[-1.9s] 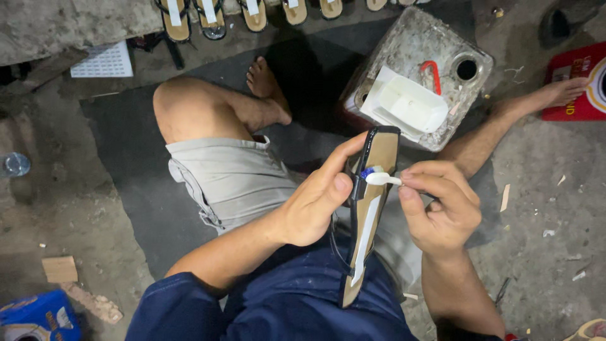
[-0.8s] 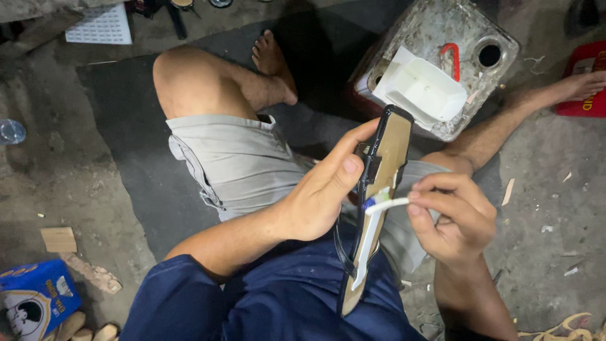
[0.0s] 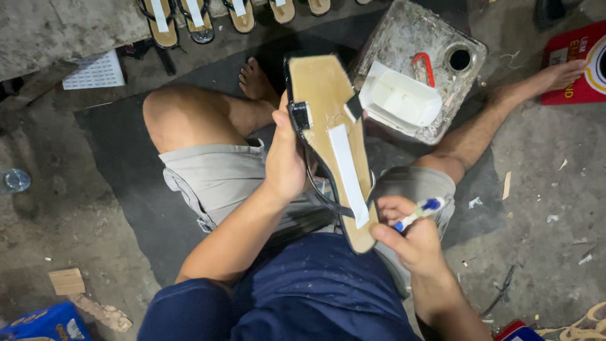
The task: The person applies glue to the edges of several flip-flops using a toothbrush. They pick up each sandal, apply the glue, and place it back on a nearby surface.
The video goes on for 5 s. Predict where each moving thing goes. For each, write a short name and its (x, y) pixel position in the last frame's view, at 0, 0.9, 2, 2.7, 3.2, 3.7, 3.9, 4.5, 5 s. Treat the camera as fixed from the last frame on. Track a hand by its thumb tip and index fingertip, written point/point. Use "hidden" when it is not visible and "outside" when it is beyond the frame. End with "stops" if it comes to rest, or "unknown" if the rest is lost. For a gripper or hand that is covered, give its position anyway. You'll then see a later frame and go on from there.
white and blue toothbrush: (415, 216) (426, 91) (404, 156) (376, 192) (374, 196) (376, 201) (378, 207) (380, 210) (419, 252)
tan-soled flip-flop with black straps: (333, 152) (327, 134) (378, 156) (359, 120) (354, 116) (345, 116) (346, 118) (354, 121) (340, 117)
left hand: (274, 113)/(314, 84) (304, 143)/(332, 134) (339, 180)/(370, 158) (325, 177)/(349, 127) (320, 175)/(343, 124) (319, 171)/(332, 120) (320, 173)/(336, 122) (322, 162)/(347, 115) (307, 134)/(335, 103)
right hand: (376, 229)/(376, 202) (433, 100)/(433, 94) (411, 161)/(416, 154) (384, 192)/(389, 187) (380, 196)/(387, 190) (387, 203)/(390, 198) (390, 205)/(392, 198) (387, 207)/(393, 203) (358, 224)/(380, 207)

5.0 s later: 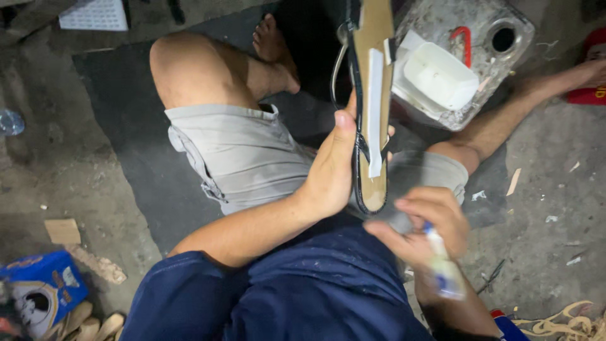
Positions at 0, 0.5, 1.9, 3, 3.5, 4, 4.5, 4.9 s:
white and blue toothbrush: (438, 251) (524, 209) (390, 176) (405, 189) (437, 141) (434, 158) (431, 168) (428, 169)
tan-soled flip-flop with black straps: (373, 99) (410, 132) (384, 138) (391, 145) (384, 179) (387, 189) (379, 191) (384, 190)
left hand: (338, 116)/(366, 84) (395, 167)/(400, 132) (366, 168)/(361, 169) (378, 182)/(377, 127) (363, 180)/(391, 135) (373, 182)/(402, 134) (371, 180)/(401, 131) (371, 173)/(401, 128)
right hand: (375, 216)/(401, 201) (446, 176)/(468, 173) (394, 189)/(397, 177) (413, 194)/(422, 185) (435, 152)/(452, 142) (442, 163)/(453, 158) (441, 169)/(451, 164) (439, 170)/(449, 165)

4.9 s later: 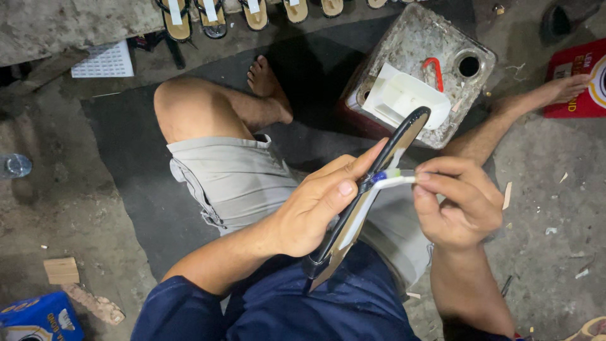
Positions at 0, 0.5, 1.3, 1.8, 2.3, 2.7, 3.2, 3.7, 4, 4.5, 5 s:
white and blue toothbrush: (407, 179) (396, 190) (392, 186) (425, 160) (440, 108) (390, 177) (377, 185) (369, 203) (371, 209) (448, 149) (542, 97)
tan-soled flip-flop with black straps: (365, 199) (363, 191) (360, 189) (349, 171) (328, 174) (359, 171) (362, 164) (360, 155) (363, 155) (347, 113) (359, 146)
left hand: (350, 183)/(378, 142) (348, 174)/(375, 132) (342, 166)/(367, 131) (326, 135)/(360, 132) (311, 142)/(345, 149) (343, 154)/(362, 135) (342, 153)/(360, 127) (337, 144)/(359, 117) (342, 142)/(363, 118) (308, 127)/(323, 94) (359, 205)/(355, 159)
right hand: (417, 180)/(426, 175) (410, 186)/(416, 183) (403, 184)/(410, 182) (437, 157)/(443, 155) (445, 118)/(448, 113) (399, 183)/(402, 172) (385, 187)/(388, 183) (377, 201)/(381, 197) (377, 205)/(381, 201) (419, 208)/(423, 169) (470, 143)/(459, 128)

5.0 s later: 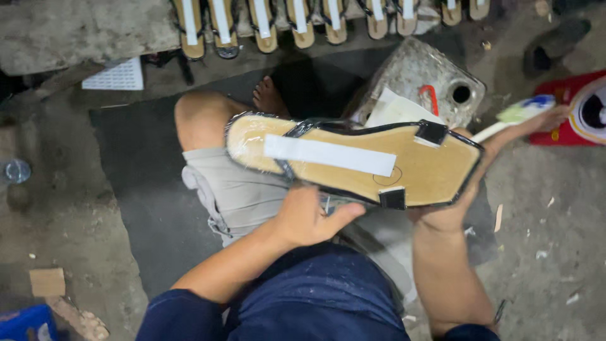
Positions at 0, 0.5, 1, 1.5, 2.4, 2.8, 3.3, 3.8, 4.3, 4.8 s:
white and blue toothbrush: (502, 125) (362, 75) (195, 66) (305, 63) (346, 85) (343, 89) (346, 111) (320, 116) (342, 138) (434, 197)
tan-soled flip-flop with black straps: (352, 161) (280, 160) (187, 149) (115, 70) (132, 47) (129, 44) (137, 26) stops
tan-soled flip-flop with black straps: hidden hidden hidden hidden hidden hidden hidden hidden (59, 136) (412, 113)
left hand: (354, 213)/(350, 172) (221, 196)/(200, 140) (189, 182)/(128, 143) (143, 89)/(93, 83) (152, 68)/(104, 56) (153, 67)/(103, 55) (67, 113)/(35, 110) outside (39, 181)/(17, 179) (339, 212)/(331, 185)
right hand: (447, 161)/(437, 148) (313, 139)/(333, 123) (189, 117)/(202, 99) (278, 91)/(297, 82) (320, 107)/(333, 102) (318, 108)/(331, 106) (318, 121)/(329, 115) (298, 133)/(307, 119) (317, 149)/(328, 149) (371, 197)/(396, 203)

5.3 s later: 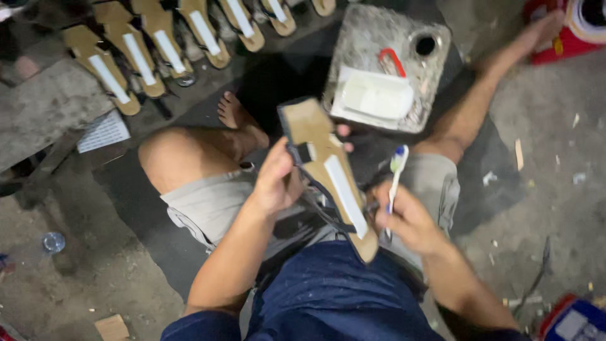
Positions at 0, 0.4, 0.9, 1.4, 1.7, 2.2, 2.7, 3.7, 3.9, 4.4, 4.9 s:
white and blue toothbrush: (394, 188) (379, 98) (410, 141) (344, 182) (346, 180) (347, 185) (354, 199) (354, 213) (351, 205) (357, 201) (363, 215)
tan-soled flip-flop with black straps: (329, 178) (307, 179) (293, 160) (317, 158) (316, 160) (322, 166) (323, 173) (329, 190) (330, 193) (342, 218) (337, 230)
left hand: (284, 158)/(327, 122) (300, 192)/(283, 147) (304, 195)/(270, 157) (328, 209)/(310, 185) (327, 211)/(308, 184) (329, 216)/(307, 202) (330, 222)/(310, 191) (329, 238)/(307, 169) (330, 240)/(309, 170) (328, 250)/(323, 169) (316, 247)/(323, 168)
right hand: (377, 216)/(382, 206) (388, 108)/(388, 97) (417, 149)/(418, 140) (354, 191)/(352, 181) (355, 182)/(356, 176) (356, 191)/(357, 184) (360, 198)/(362, 188) (361, 208)/(361, 200) (359, 204)/(360, 195) (367, 197)/(367, 190) (370, 206)/(370, 198)

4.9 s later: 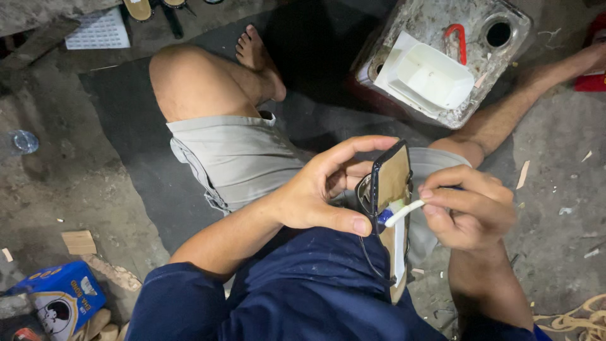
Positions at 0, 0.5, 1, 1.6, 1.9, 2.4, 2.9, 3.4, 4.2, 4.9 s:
white and blue toothbrush: (415, 206) (416, 207) (419, 197) (415, 204) (419, 211) (415, 207) (405, 201) (458, 196) (453, 76) (442, 147)
tan-soled flip-flop with black straps: (392, 218) (388, 209) (390, 213) (389, 204) (389, 206) (389, 203) (381, 217) (350, 139) (338, 116) (376, 136)
left hand: (367, 231)/(389, 143) (359, 212)/(381, 126) (365, 213)/(383, 131) (358, 205)/(377, 125) (358, 202)/(377, 122) (362, 206)/(378, 121) (343, 208)/(381, 124) (295, 113)/(329, 58) (313, 125)/(346, 121) (337, 145)/(378, 154)
right hand: (424, 198)/(430, 190) (424, 203)/(430, 199) (431, 193)/(437, 189) (425, 200)/(430, 195) (430, 207)/(432, 201) (431, 204)/(435, 197) (424, 194)/(425, 186) (408, 214)/(405, 195) (466, 90)/(465, 84) (449, 154)/(455, 142)

